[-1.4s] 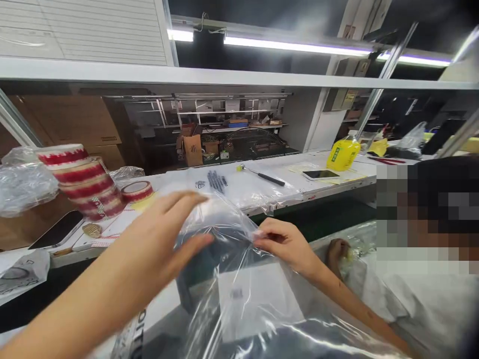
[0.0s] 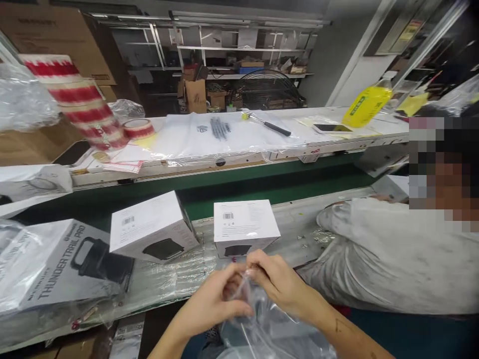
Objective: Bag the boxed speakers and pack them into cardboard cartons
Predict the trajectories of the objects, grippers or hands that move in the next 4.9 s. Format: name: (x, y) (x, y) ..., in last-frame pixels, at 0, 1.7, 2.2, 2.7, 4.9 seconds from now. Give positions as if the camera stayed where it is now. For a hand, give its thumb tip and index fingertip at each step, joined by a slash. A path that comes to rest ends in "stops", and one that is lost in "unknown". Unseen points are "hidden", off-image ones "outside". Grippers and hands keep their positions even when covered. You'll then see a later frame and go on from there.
clear plastic bag: (269, 324) (262, 257) (252, 237) (243, 220) (63, 224)
white speaker box: (245, 227) (249, 266) (250, 246) (251, 225) (66, 228)
left hand: (251, 322)/(246, 283) (218, 248)/(211, 251) unknown

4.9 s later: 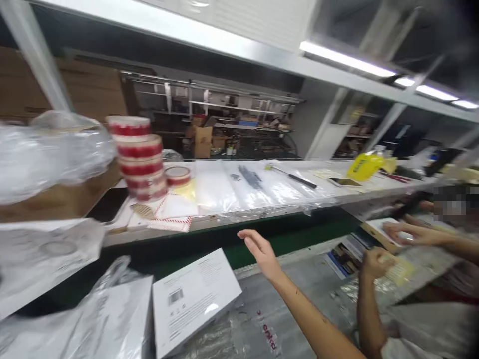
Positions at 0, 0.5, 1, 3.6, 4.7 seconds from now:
white speaker box: (195, 301) (247, 269) (263, 283) stops
right hand: (238, 244)/(231, 238) (354, 247)/(336, 244) (333, 213)/(321, 218) (309, 263)/(291, 267) outside

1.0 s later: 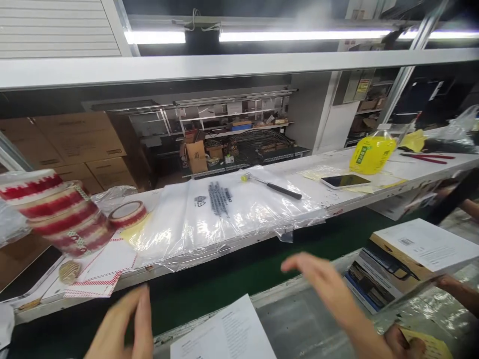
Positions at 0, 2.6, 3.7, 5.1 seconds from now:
right hand: (300, 254)/(288, 259) outside unknown

